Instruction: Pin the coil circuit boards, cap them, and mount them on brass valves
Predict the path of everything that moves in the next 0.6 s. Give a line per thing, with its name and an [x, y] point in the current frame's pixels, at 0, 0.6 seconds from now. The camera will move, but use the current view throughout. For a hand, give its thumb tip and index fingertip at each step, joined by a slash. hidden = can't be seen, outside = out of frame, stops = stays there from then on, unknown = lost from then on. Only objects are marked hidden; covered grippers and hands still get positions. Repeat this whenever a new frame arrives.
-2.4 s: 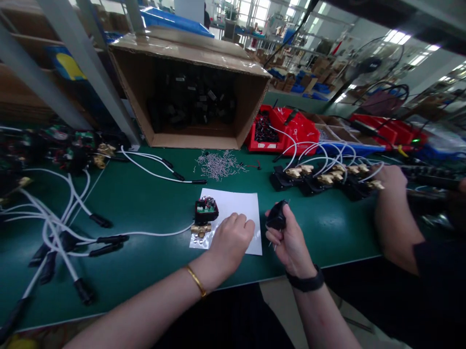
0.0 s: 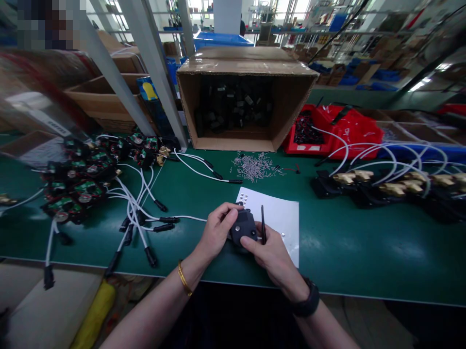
left hand: [237, 211]/[242, 209] [227, 218]/[232, 210]

